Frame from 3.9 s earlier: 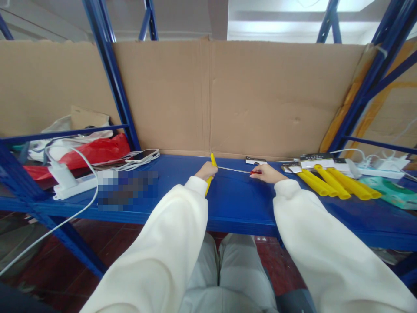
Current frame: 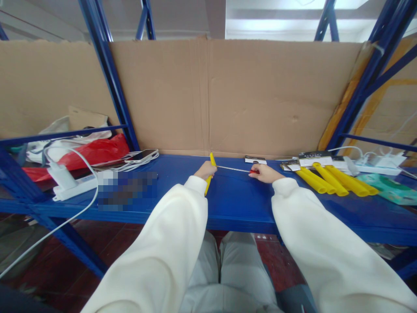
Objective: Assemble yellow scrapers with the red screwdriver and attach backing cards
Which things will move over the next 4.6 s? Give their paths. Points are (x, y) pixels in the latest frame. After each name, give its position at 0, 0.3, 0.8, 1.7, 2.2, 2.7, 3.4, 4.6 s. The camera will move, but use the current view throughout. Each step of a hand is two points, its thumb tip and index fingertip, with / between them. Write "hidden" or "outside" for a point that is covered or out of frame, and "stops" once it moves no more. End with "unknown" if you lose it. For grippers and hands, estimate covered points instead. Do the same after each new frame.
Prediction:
yellow scraper: (211, 171) (211, 171) (211, 171) (211, 172) (212, 173) (217, 177) (226, 162) (228, 167)
red-handled screwdriver: (246, 171) (246, 171) (246, 171) (246, 171) (246, 171) (249, 171) (250, 172) (254, 175)
right hand: (249, 174)/(251, 175) (249, 173)/(251, 176) (249, 172)/(251, 175) (249, 173)/(250, 175) (250, 173)/(250, 175) (253, 172)/(252, 172) (254, 173)/(253, 173) (266, 168)/(264, 166)

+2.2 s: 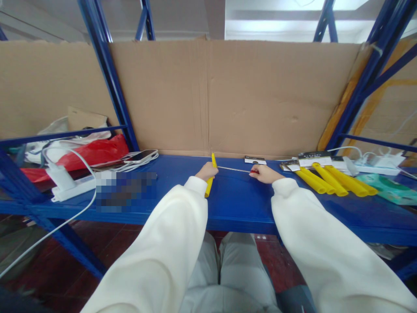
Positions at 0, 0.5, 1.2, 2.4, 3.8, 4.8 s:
yellow scraper: (212, 173) (217, 177) (226, 163) (228, 168) (232, 168) (232, 170)
red-handled screwdriver: (246, 171) (249, 171) (250, 173) (258, 176) stops
left hand: (218, 173)/(219, 171) (224, 177)/(224, 173) (222, 169)/(230, 159) (225, 172)/(232, 165) (227, 173)/(234, 166) (228, 175)/(235, 168)
right hand: (249, 173)/(250, 175) (252, 172)/(252, 173) (254, 174)/(253, 173) (266, 168)/(264, 167) (239, 167)/(239, 169) (239, 170)/(237, 172)

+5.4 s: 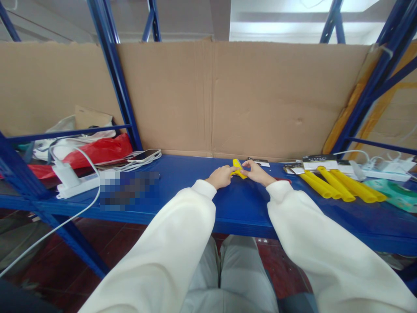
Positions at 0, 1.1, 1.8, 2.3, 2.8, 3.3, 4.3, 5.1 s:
right hand: (240, 170)/(241, 167) (247, 168)/(242, 164) (276, 170)/(271, 165) (274, 175)/(267, 170) (270, 173)/(267, 173) (268, 173)/(268, 175) (269, 173)/(268, 177) (267, 169)/(265, 171)

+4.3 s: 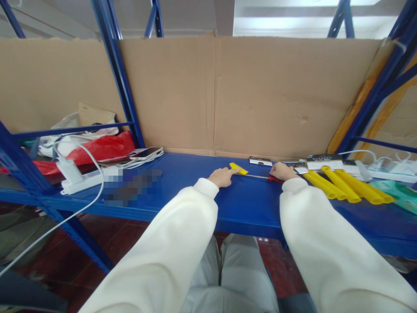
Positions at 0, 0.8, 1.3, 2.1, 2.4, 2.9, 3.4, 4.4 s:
left hand: (228, 178)/(239, 169) (229, 175)/(239, 165) (238, 172)/(236, 155) (240, 177)/(240, 160) stops
right hand: (272, 173)/(270, 176) (269, 168)/(267, 170) (248, 160)/(247, 163) stops

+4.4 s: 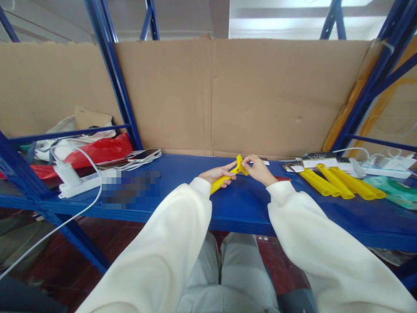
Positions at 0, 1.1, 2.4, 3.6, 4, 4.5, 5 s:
yellow scraper: (229, 175) (230, 173) (221, 170) stops
red-handled screwdriver: (263, 177) (263, 177) (263, 177) (260, 166) (255, 164) stops
left hand: (236, 175)/(237, 161) (237, 174)/(240, 160) (227, 164)/(222, 151) (223, 167)/(219, 156) (222, 166)/(222, 157) stops
right hand: (243, 163)/(243, 165) (240, 159)/(244, 155) (253, 172)/(257, 167) (264, 170)/(265, 169) (259, 168)/(262, 165) stops

